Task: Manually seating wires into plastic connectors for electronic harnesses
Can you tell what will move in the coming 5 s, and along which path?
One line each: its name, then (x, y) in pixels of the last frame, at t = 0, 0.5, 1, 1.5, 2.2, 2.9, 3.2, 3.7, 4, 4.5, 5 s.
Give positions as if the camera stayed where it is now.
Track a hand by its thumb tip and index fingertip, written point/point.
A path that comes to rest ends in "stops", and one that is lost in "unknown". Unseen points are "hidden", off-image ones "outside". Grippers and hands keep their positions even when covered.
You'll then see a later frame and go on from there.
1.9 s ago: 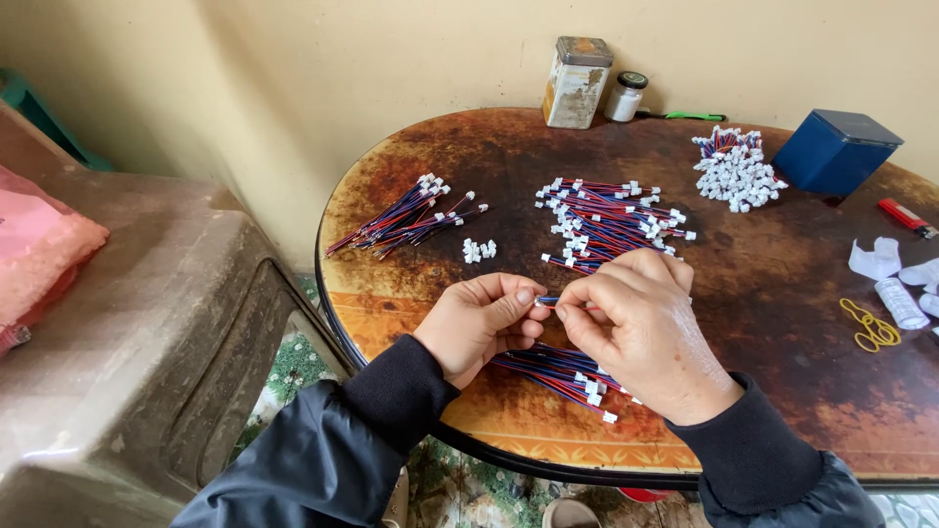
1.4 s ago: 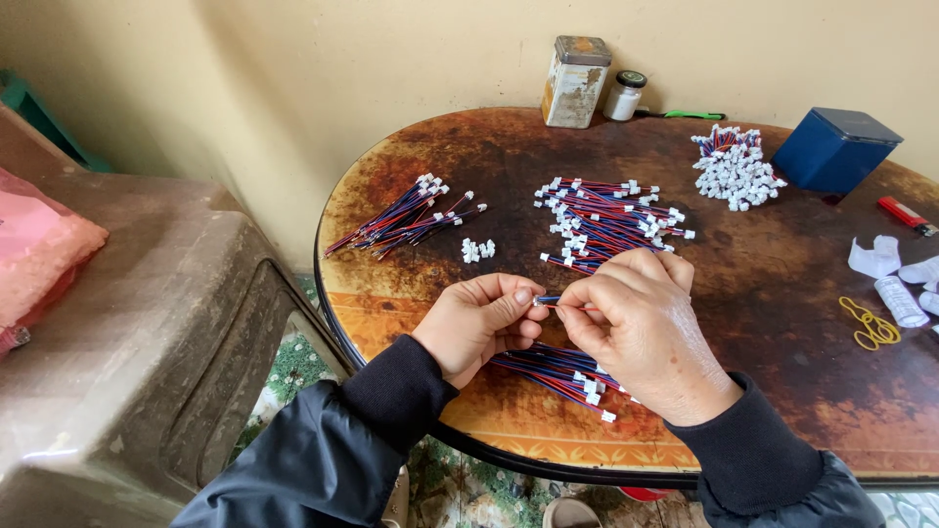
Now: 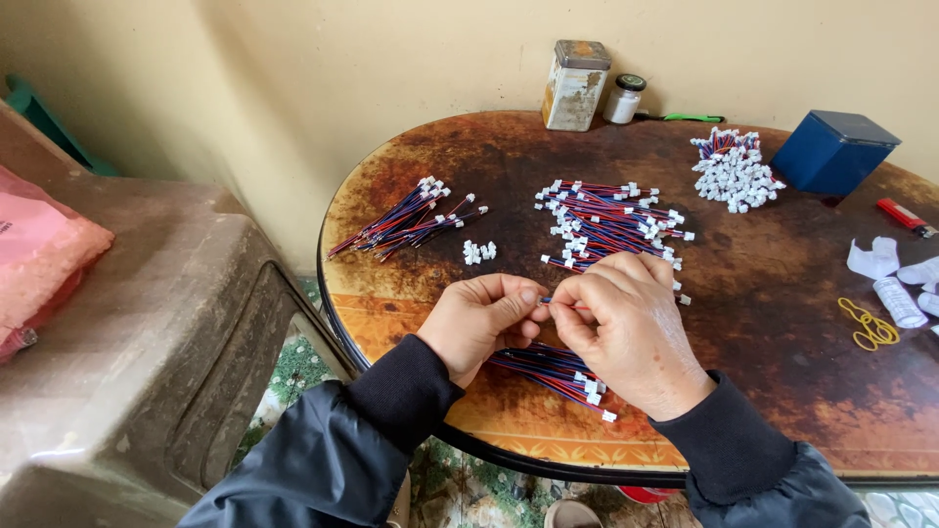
red, blue and black wire harness: (552, 301) (572, 264) (587, 273) (587, 273) (587, 273) (587, 273) (587, 273) hidden hidden hidden hidden
red, blue and black wire harness: hidden hidden (575, 361) (589, 315) (579, 295) (565, 303) (558, 307) (559, 294) (550, 305) (553, 305) (561, 309)
left hand: (537, 289)/(543, 295) (519, 280)/(523, 266) (551, 355)/(546, 348) (571, 340)/(555, 262) (519, 297)/(518, 307) (519, 294)/(527, 297) (538, 304)/(537, 308) (531, 294)/(534, 306) (527, 295)/(532, 306) (454, 235)/(459, 225) (497, 265)/(495, 245)
right hand: (553, 298)/(564, 308) (584, 269)/(581, 265) (612, 360)/(618, 354) (617, 331)/(615, 311) (635, 301)/(634, 291) (573, 302)/(564, 316) (568, 307)/(561, 317) (562, 296)/(556, 285) (555, 306)/(548, 307) (563, 312)/(555, 314) (567, 313)/(566, 330)

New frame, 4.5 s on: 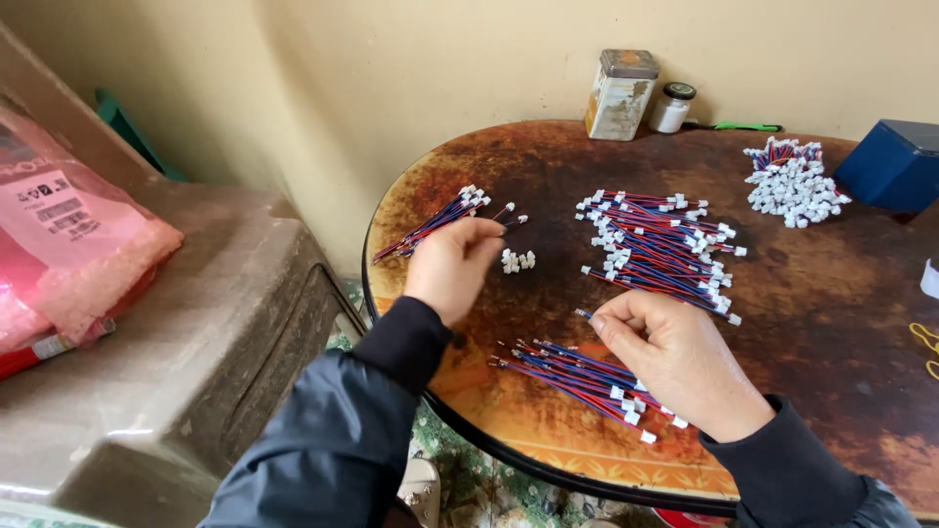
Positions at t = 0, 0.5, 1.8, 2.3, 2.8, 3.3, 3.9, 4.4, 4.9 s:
red, blue and black wire harness: (594, 318) (602, 322) stops
small white plastic connector: hidden hidden (576, 308) (578, 312) (581, 321) (585, 325) (586, 327) (587, 329) hidden
left hand: (496, 245)/(501, 235) (537, 276)/(535, 256) (568, 311)/(582, 302) (574, 314)/(582, 306) (576, 317)/(581, 312) (578, 323)/(583, 317) (582, 325)/(583, 320) (583, 323)/(586, 319) (590, 327)/(590, 329)
right hand: (604, 325)/(596, 327) (609, 327)/(607, 344) (617, 336)/(609, 336) (611, 332)/(603, 338) (612, 334)/(605, 341) (610, 335)/(603, 342) (606, 340)/(611, 346) (610, 342)/(609, 350) (612, 337)/(609, 342)

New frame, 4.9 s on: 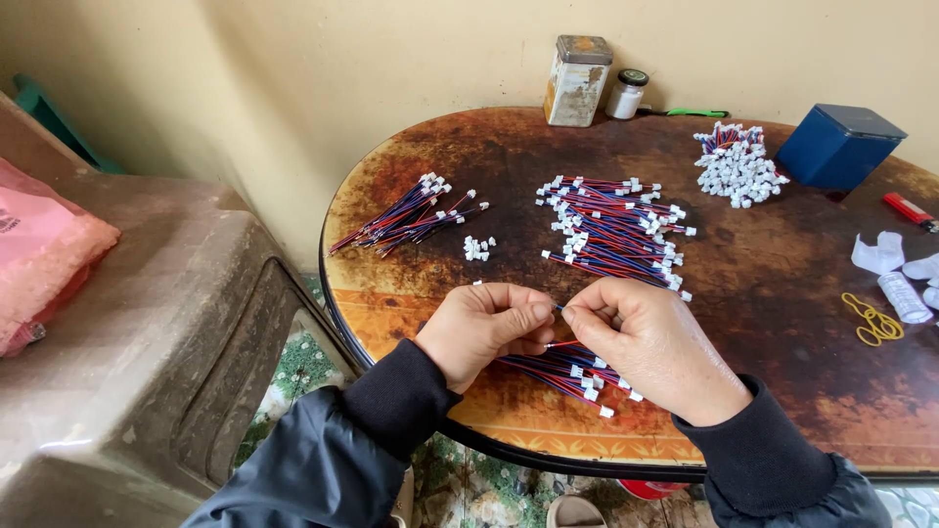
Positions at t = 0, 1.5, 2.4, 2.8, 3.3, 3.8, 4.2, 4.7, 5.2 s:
left hand: (552, 310)/(552, 312) (541, 307)/(550, 301) (545, 315)/(551, 312) (544, 305)/(551, 301) (529, 295)/(538, 293) (533, 299)/(541, 298) stops
right hand: (572, 318)/(569, 323) (571, 318)/(568, 328) (567, 322)/(568, 332) (569, 313)/(558, 320) (558, 316)/(558, 316) (566, 300)/(569, 317) (571, 297)/(574, 316) stops

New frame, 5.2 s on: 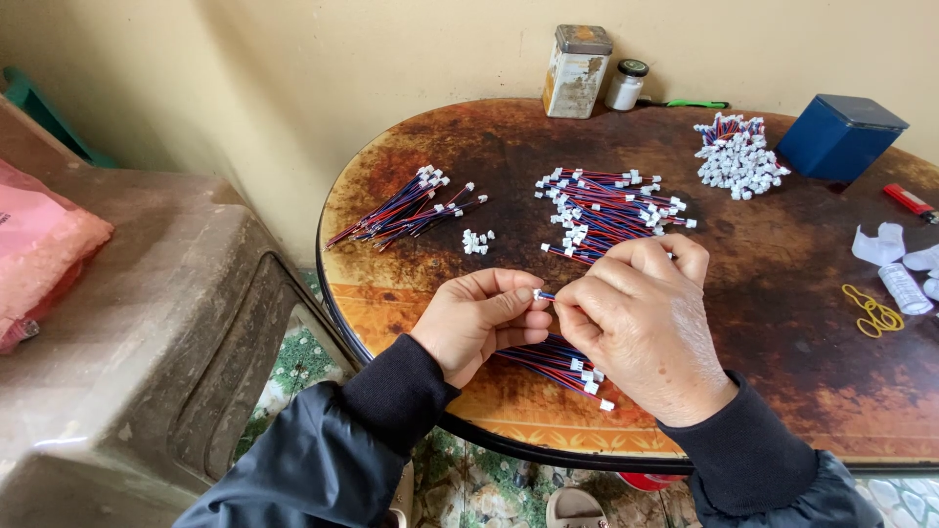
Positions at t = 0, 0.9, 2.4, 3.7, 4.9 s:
red, blue and black wire harness: (553, 296) (577, 256) (590, 261) stops
small white plastic connector: (537, 295) (544, 247) stops
left hand: (533, 291)/(540, 289) (525, 262)/(529, 242) (562, 312)/(562, 318) (533, 294)/(536, 300) (451, 243)/(457, 239)
right hand: (570, 285)/(575, 313) (590, 246)/(590, 242) (589, 334)/(582, 309) (571, 304)/(563, 311) (565, 314)/(565, 319)

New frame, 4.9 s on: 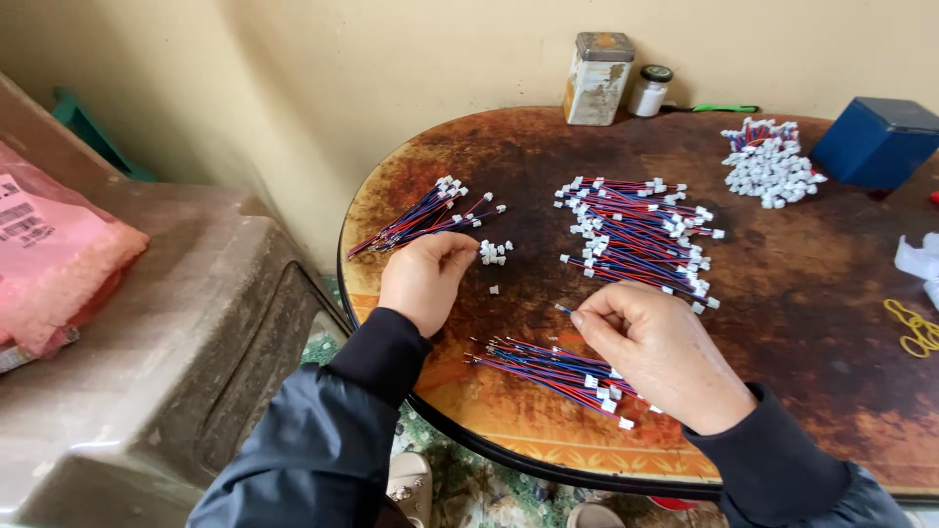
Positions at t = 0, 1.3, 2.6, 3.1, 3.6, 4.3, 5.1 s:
small white plastic connector: (494, 289) (535, 288) (544, 313) stops
left hand: (468, 253)/(475, 249) (529, 292)/(544, 280) (542, 287)/(555, 293) (547, 293)/(557, 308) (551, 296)/(559, 311) (566, 306)/(562, 317) (549, 292)/(553, 293)

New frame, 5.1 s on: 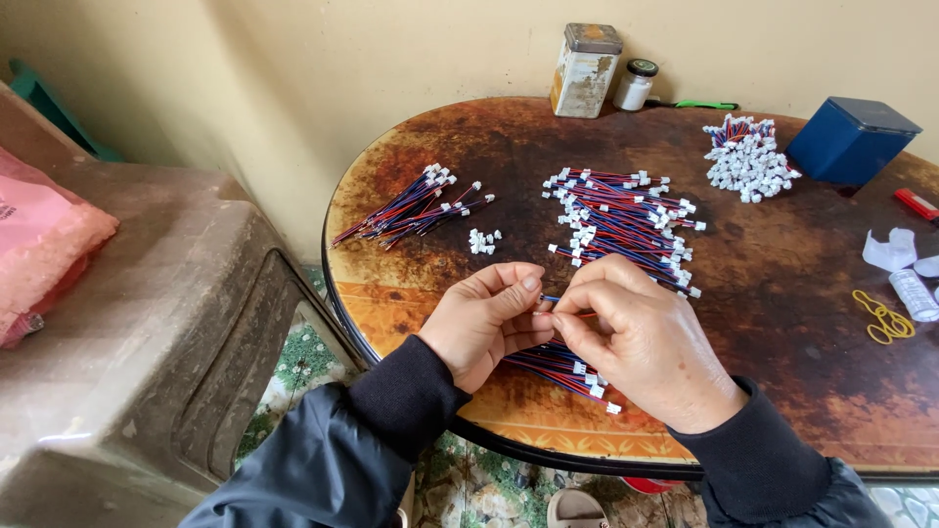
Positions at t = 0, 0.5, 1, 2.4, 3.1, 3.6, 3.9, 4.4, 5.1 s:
red, blue and black wire harness: (558, 301) (557, 300) (558, 298) (553, 294) (594, 262) stops
small white plastic connector: (538, 298) (540, 298) (540, 297) (543, 293) (551, 248) stops
red, blue and black wire harness: hidden hidden hidden hidden (574, 352) (572, 298) (580, 307) (582, 297) (566, 290)
left hand: (538, 277)/(541, 279) (538, 278)/(541, 280) (539, 278)/(540, 279) (541, 272)/(541, 268) (558, 343)/(554, 343) (567, 328)/(552, 258) (575, 314)/(576, 307) (532, 296)/(533, 305) (530, 284)/(533, 284)
right hand: (556, 314)/(561, 316) (562, 301)/(569, 310) (565, 300)/(572, 309) (555, 295)/(560, 296) (609, 352)/(606, 348) (626, 312)/(617, 296) (598, 319)/(595, 313) (628, 284)/(625, 265) (584, 294)/(575, 300)

